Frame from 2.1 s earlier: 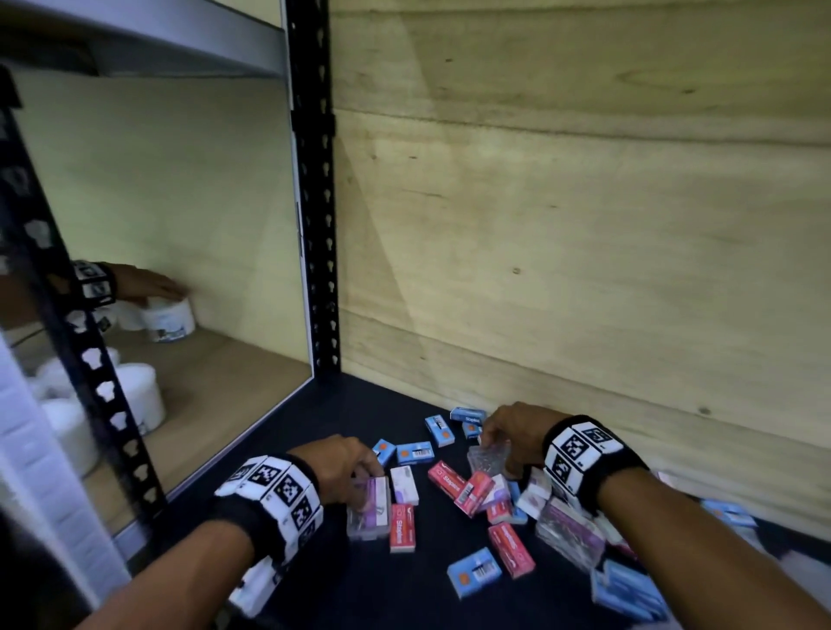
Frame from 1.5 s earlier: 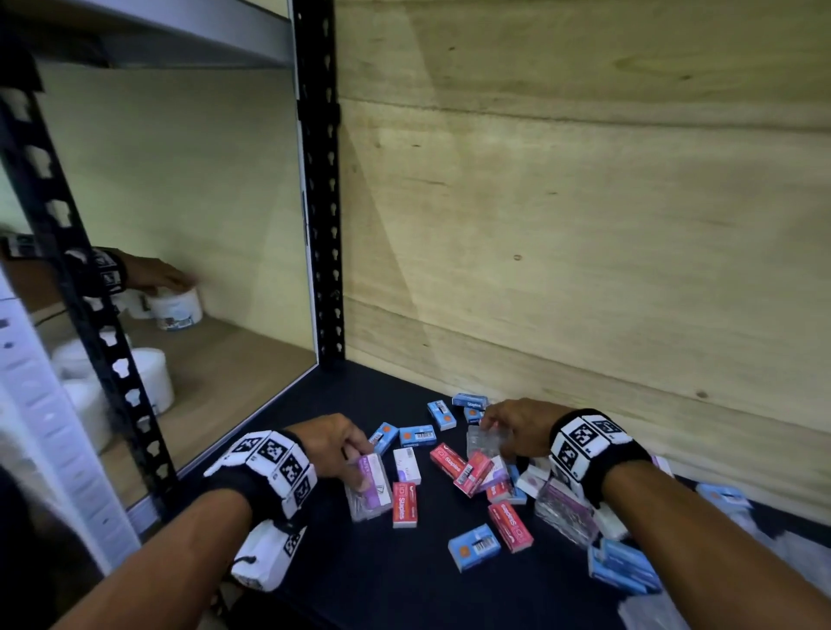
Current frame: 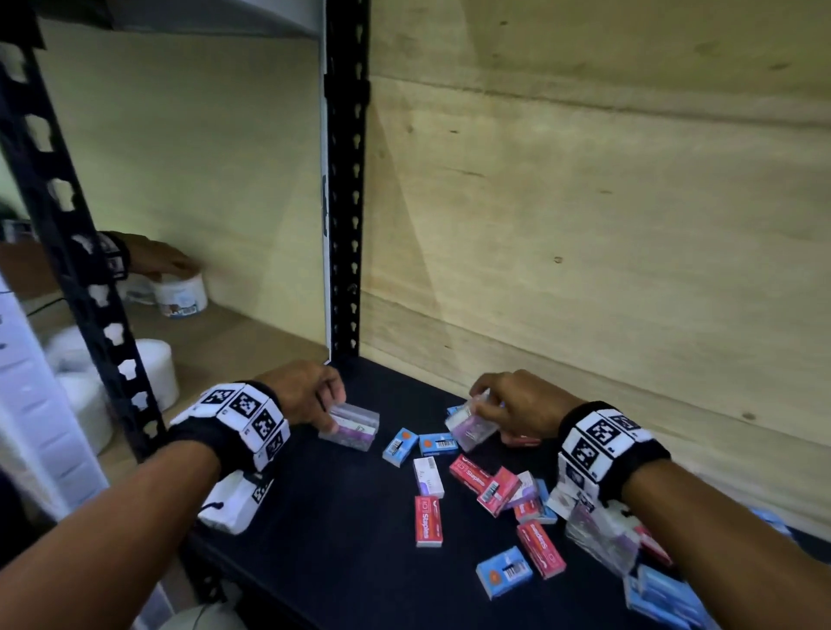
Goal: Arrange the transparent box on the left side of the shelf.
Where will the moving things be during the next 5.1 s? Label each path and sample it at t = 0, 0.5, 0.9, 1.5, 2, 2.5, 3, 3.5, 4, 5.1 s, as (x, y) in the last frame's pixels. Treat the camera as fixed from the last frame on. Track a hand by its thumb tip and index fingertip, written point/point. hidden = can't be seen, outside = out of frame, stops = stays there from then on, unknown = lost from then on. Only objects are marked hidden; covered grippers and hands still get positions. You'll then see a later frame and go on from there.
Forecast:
transparent box with purple label: (351, 426) (366, 391) (376, 384) (381, 375) stops
transparent box with purple label: (470, 426) (426, 387) stops
transparent box with purple label: (602, 535) (602, 535) (602, 535) (602, 535) (602, 535) (602, 535) (602, 535) (602, 535) (606, 538) (574, 496)
transparent box with purple label: outside outside outside outside outside outside outside outside outside (670, 516)
left hand: (331, 430)/(339, 406) (348, 393)/(357, 372) (361, 384)/(367, 363) (366, 370)/(374, 352) (367, 370)/(371, 343) (396, 379)/(396, 358) (470, 451)/(466, 435) (591, 521)/(598, 494) (597, 537)/(610, 502) (576, 491)/(580, 467)
right hand: (473, 405)/(472, 399) (435, 389)/(440, 370) (434, 386)/(444, 367) (438, 389)/(445, 373) (445, 395)/(453, 371) (500, 400)/(505, 371) (590, 491)/(585, 463) (702, 603)/(710, 577) outside/(734, 629) (677, 489)/(693, 524)

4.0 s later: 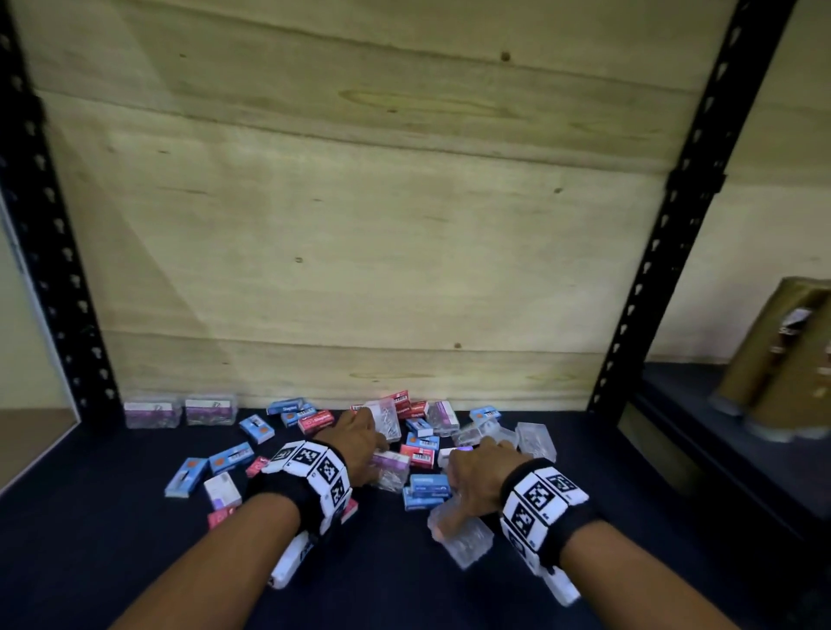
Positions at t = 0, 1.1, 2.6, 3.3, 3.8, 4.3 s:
transparent box with purple label: (390, 470) (355, 448) (136, 440) (149, 435) (145, 433) (141, 431)
transparent box with purple label: (461, 535) (415, 429) (199, 429) stops
left hand: (379, 471)/(387, 442) (351, 441)/(355, 423) (115, 436)/(132, 417) (135, 429)/(148, 408) (164, 429)/(150, 428) (201, 484)/(156, 485)
right hand: (438, 531)/(462, 485) (410, 408)/(425, 427) (203, 423)/(209, 404) (204, 422)/(207, 400) (237, 439)/(236, 430) (243, 464)/(237, 446)

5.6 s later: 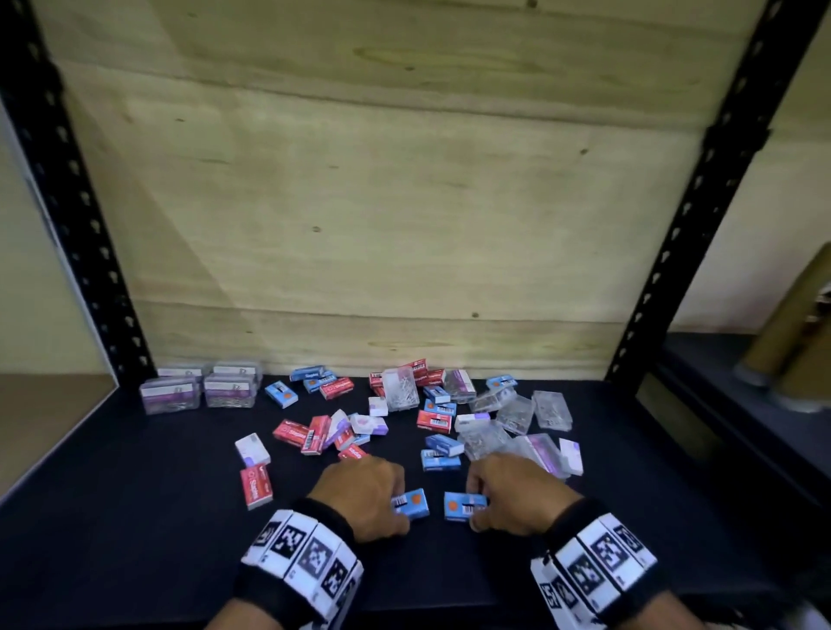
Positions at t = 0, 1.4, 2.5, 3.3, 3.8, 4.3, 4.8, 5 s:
transparent box with purple label: (492, 399) (501, 394) (411, 378) (146, 444) (159, 437) stops
transparent box with purple label: (509, 451) (534, 465) (473, 401) (234, 407) (222, 406) (225, 410) stops
left hand: (405, 520)/(398, 497) (515, 407)/(502, 385) (411, 352)/(409, 346) (137, 409)/(151, 408) (140, 429)/(157, 394) (147, 437)/(169, 406) (137, 435)/(148, 412) (130, 432)/(149, 412)
right hand: (471, 523)/(469, 498) (519, 463)/(530, 439) (480, 404)/(462, 385) (229, 430)/(230, 403) (221, 409)/(198, 393) (222, 413)/(207, 388) (227, 415)/(206, 394) (237, 415)/(231, 395)

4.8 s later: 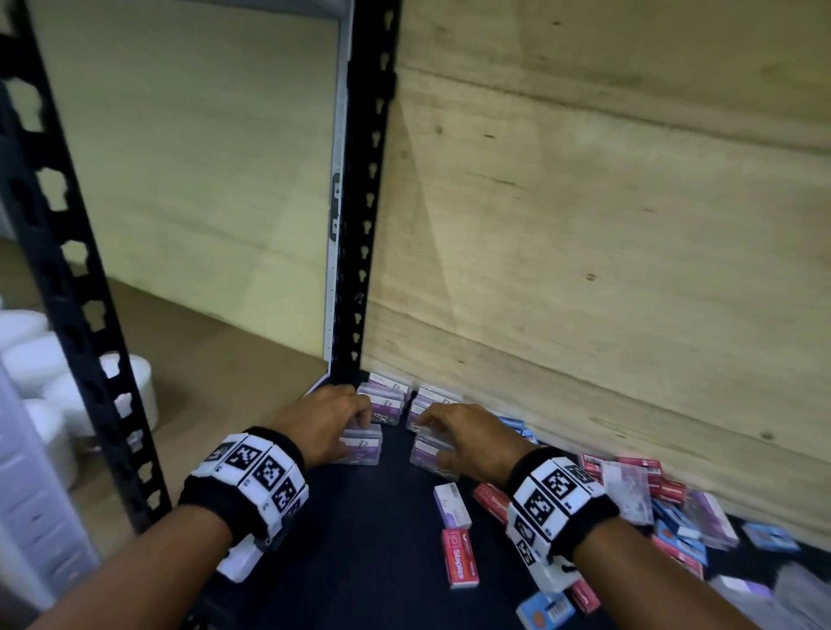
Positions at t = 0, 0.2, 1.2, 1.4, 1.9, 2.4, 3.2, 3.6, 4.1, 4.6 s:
transparent box with purple label: (358, 446) (362, 442) (371, 424) stops
left hand: (356, 446)/(368, 424) (349, 439)/(369, 423) (369, 383)/(381, 375) (373, 389)/(382, 383) (369, 389)/(382, 386) (369, 388)/(386, 379) (632, 488)/(630, 479) (780, 597)/(765, 576) outside/(766, 600) outside
right hand: (436, 455)/(418, 421) (446, 459)/(441, 431) (456, 405)/(455, 403) (452, 412)/(449, 407) (449, 422)/(449, 416) (457, 419)/(457, 414) (810, 553)/(803, 538) outside outside outside

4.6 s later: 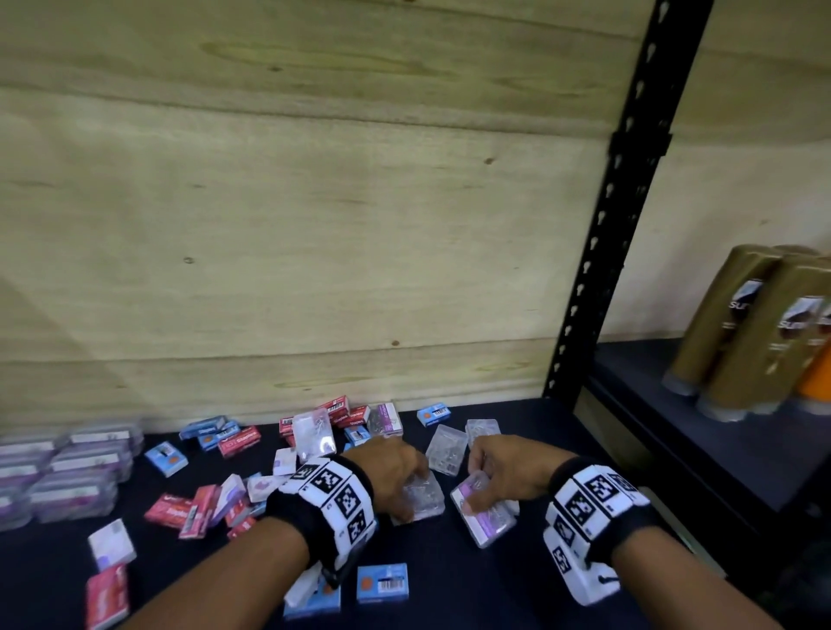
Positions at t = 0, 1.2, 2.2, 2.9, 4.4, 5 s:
transparent box with purple label: (421, 496) (353, 452) outside outside outside outside
transparent box with purple label: (482, 509) (453, 478) (32, 531) (43, 534) (50, 528) (50, 528)
small red staple box: (106, 596) (106, 596) (106, 596) (106, 596) (94, 602) (217, 543)
small white and purple box: (112, 544) (112, 544) (112, 544) (112, 544) (155, 526) (345, 497)
left hand: (414, 515)/(427, 474) (341, 457)/(354, 430) outside outside (74, 619)/(100, 557) (219, 573)/(237, 509)
right hand: (463, 510)/(470, 474) (460, 487)/(454, 463) (48, 534)/(50, 503) (51, 542)/(63, 503) (175, 535)/(200, 522) (360, 507)/(369, 486)

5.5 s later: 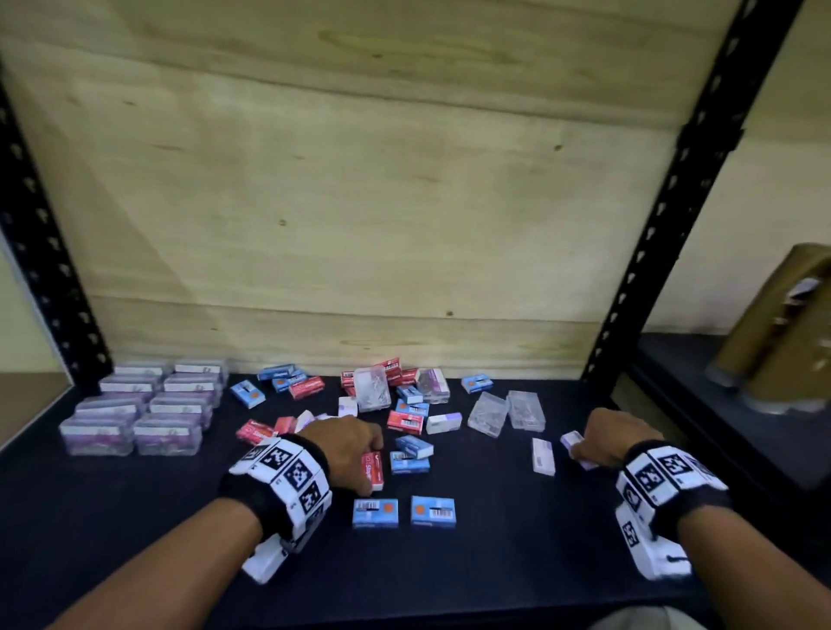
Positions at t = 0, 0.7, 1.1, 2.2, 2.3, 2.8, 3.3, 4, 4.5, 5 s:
transparent box with purple label: (371, 388) (371, 388) (375, 388) (303, 386) (274, 397) (131, 470) (134, 509) (135, 515) (105, 524) (108, 484)
transparent box with purple label: (526, 410) (526, 410) (520, 414) (432, 378) (398, 384) (238, 447) (224, 467) stops
small white and purple box: (576, 448) (575, 464) hidden hidden hidden (541, 462) hidden hidden hidden hidden
left hand: (371, 488)/(381, 442) (378, 450)/(376, 424) (376, 406)/(379, 361) (296, 416)/(326, 355) (262, 424)/(299, 365) (95, 504)/(126, 462) (104, 547)/(121, 495) (131, 532)/(160, 478) (117, 537)/(138, 491) (97, 486)/(110, 456)
right hand: (574, 452)/(593, 459) (558, 456)/(579, 449) (517, 434)/(525, 392) (414, 384)/(432, 392) (377, 386)/(404, 399) (227, 463)/(262, 454) (211, 489)/(244, 471) (219, 479)/(234, 449) (216, 482)/(235, 452) (221, 487)/(236, 458)

